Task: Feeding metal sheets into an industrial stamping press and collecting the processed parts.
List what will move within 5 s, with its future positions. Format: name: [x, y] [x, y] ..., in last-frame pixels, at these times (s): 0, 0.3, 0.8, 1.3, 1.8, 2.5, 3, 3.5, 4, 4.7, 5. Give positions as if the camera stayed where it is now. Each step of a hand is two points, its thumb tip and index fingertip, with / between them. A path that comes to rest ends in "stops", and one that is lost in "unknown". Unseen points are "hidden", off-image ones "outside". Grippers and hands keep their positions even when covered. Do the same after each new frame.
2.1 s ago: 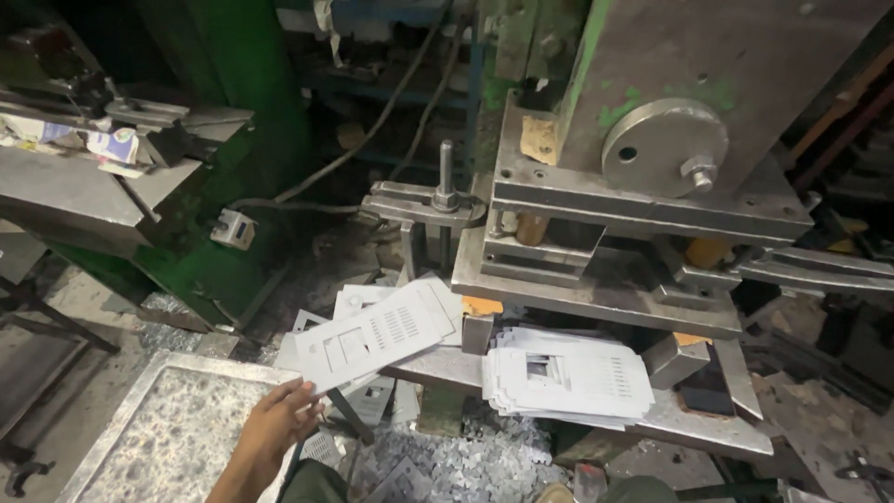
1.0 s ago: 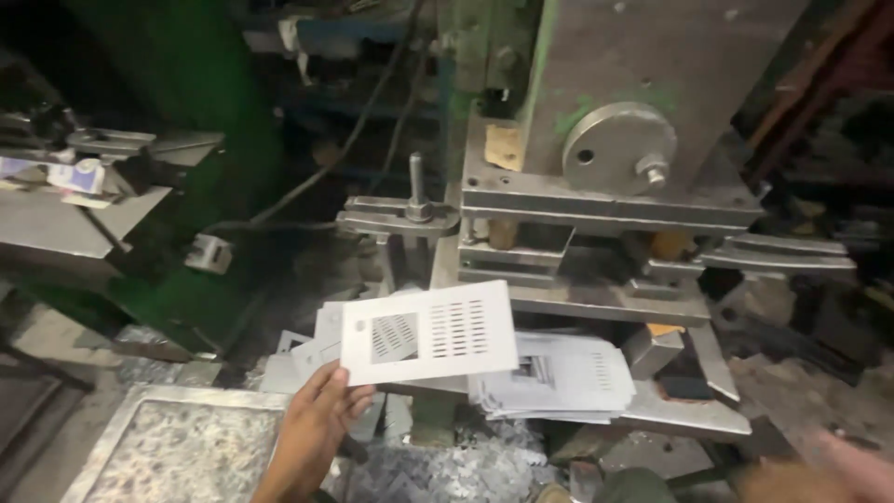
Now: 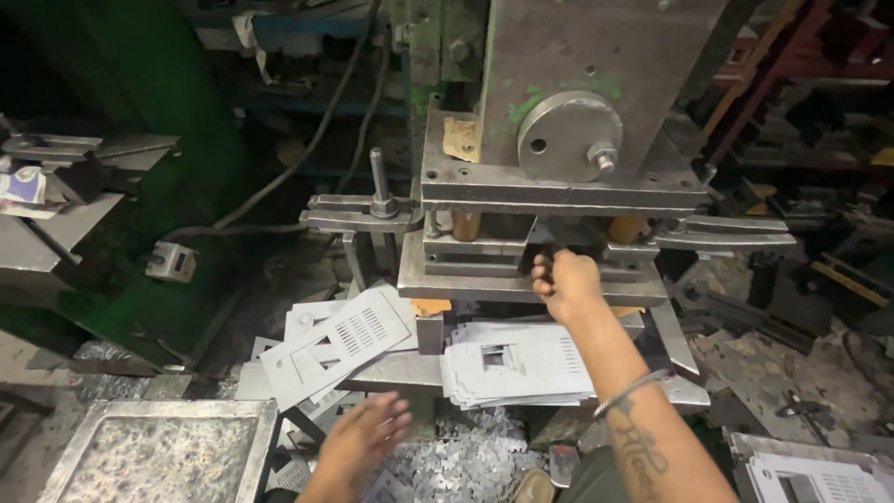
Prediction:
slotted metal sheet: [553, 238] [553, 239] [542, 238] [535, 243] [524, 274] [515, 367] [515, 367] [515, 367] [515, 367] [515, 367] hidden
slotted metal sheet: [335, 348] [335, 348] [324, 352] [315, 355] [295, 367] [522, 304] [544, 236] [545, 241] [542, 242] [549, 318] [527, 361]
slotted metal sheet: hidden hidden hidden hidden [324, 348] [324, 348] [324, 348] [324, 348] [296, 366] [267, 386] [357, 338]
left hand: [378, 399]/[391, 400] [265, 419]/[292, 421] [274, 387]/[287, 396] [251, 407]/[260, 413] [220, 418]/[231, 419] [430, 311]/[447, 316] [406, 404]/[421, 408] [226, 422]/[259, 426] [234, 421]/[241, 418] [193, 445]/[205, 440] [274, 389]/[292, 386]
right hand: [553, 255]/[548, 251] [546, 262]/[540, 255] [540, 262]/[533, 253] [540, 256]/[532, 248] [555, 292]/[550, 298] [533, 349]/[517, 348] [545, 255]/[533, 251] [544, 261]/[535, 252] [543, 256]/[533, 249] [587, 347]/[575, 352] [558, 395]/[546, 406]

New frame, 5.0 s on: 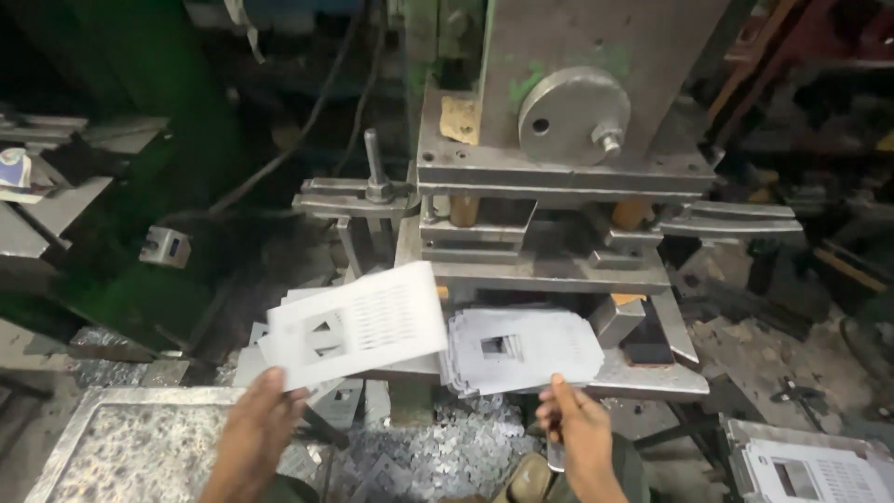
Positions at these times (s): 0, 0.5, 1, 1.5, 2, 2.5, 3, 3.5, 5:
slotted metal sheet: [355, 327] [551, 242] [552, 226] [553, 225] [548, 233] [541, 287] [526, 359] stops
slotted metal sheet: hidden [337, 333] [337, 333] [337, 333] [301, 358] [284, 361] [493, 298] [546, 231] [550, 229]
left hand: [275, 375]/[293, 372] [467, 292]/[481, 288] [343, 415]/[356, 410] [278, 383]/[286, 385] [235, 412]/[249, 410] [214, 417]/[231, 416] [398, 327]/[417, 327] [444, 338]/[466, 337] [265, 390]/[304, 388]
right hand: [558, 383]/[546, 394] [550, 266]/[534, 266] [560, 244]/[550, 236] [549, 246]/[540, 241] [554, 247]/[543, 236] [581, 311]/[570, 319] [555, 369]/[538, 373] [552, 240]/[541, 243] [546, 247]/[538, 240]

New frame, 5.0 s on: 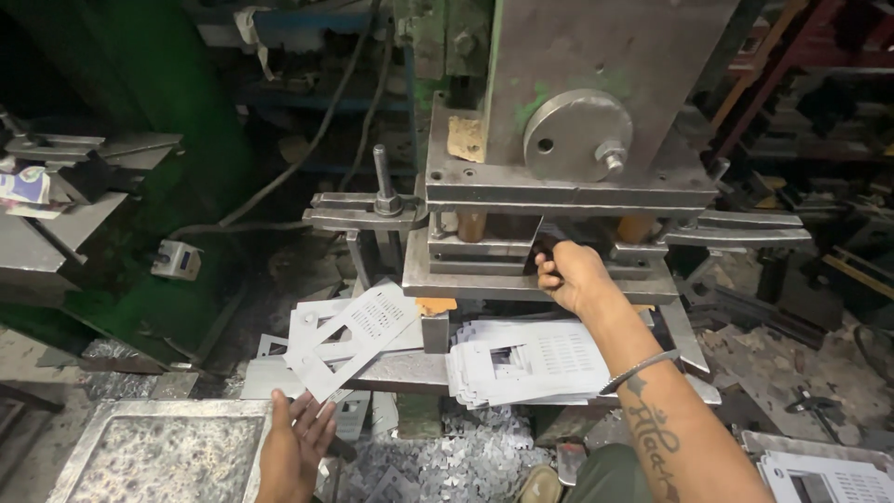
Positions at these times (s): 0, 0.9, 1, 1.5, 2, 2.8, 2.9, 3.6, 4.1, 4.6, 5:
slotted metal sheet: [555, 236] [554, 318] [544, 347] [525, 359] [525, 359] [525, 359] [525, 359] [525, 359] [525, 359] hidden hidden
slotted metal sheet: [352, 340] [310, 353] [304, 351] [540, 281] [548, 233] [557, 235] [552, 232] [547, 245] [561, 289] [535, 359] [535, 359]
slotted metal sheet: hidden [391, 320] [391, 320] [391, 320] [391, 320] [391, 320] [391, 320] [315, 347] [306, 361] [522, 304] [561, 234]
left hand: [274, 397]/[311, 395] [257, 417]/[270, 410] [253, 418]/[264, 409] [454, 300]/[471, 303] [358, 370]/[375, 364] [274, 367]/[279, 366] [279, 361]/[282, 363] [248, 391]/[255, 392] [229, 417]/[241, 417] [414, 337]/[429, 336] [466, 327]/[484, 323]
right hand: [551, 254]/[542, 247] [578, 352]/[572, 362] [571, 383]/[565, 393] [548, 323]/[533, 318] [555, 250]/[541, 245] [560, 258]/[552, 244] [557, 258]/[548, 244] [557, 257]/[549, 242] [594, 317]/[587, 328] [562, 379]/[545, 377] [558, 253]/[547, 257]

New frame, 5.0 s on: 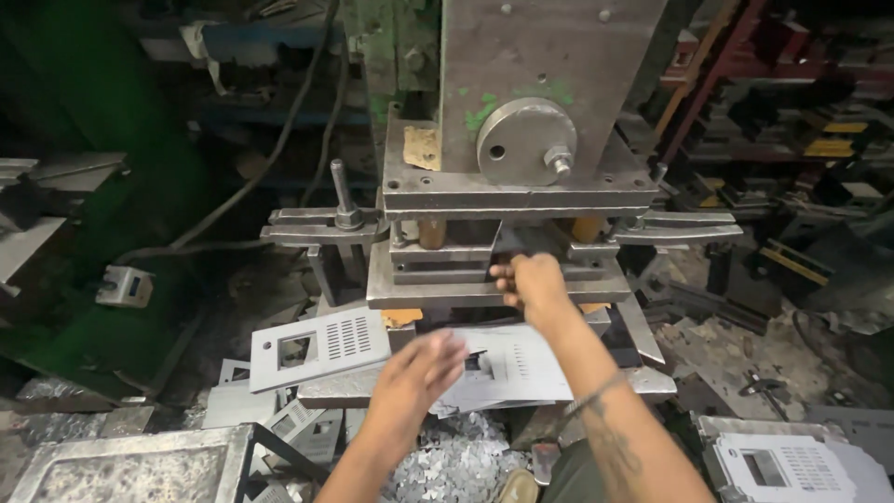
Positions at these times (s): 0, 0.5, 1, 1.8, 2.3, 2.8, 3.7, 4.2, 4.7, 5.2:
slotted metal sheet: [514, 243] [516, 243] [514, 240] [515, 241] [507, 355] [498, 364] stops
slotted metal sheet: [320, 348] [320, 348] [320, 348] [288, 383] [308, 361] [521, 269] [515, 241] [514, 238] [515, 241] [507, 248]
left hand: [429, 341]/[447, 336] [274, 452]/[290, 447] [254, 380]/[260, 389] [216, 436]/[229, 435] [227, 425]/[246, 415] [439, 309]/[454, 304] [218, 471]/[223, 462] [242, 389]/[249, 392] stops
right hand: [516, 261]/[505, 265] [520, 263]/[512, 254] [512, 260]/[504, 256] [520, 257]/[512, 253] [538, 391]/[527, 405] [521, 300]/[507, 306] [522, 259]/[513, 249] [524, 259]/[514, 248] [517, 263]/[506, 254] [519, 259]/[506, 249]

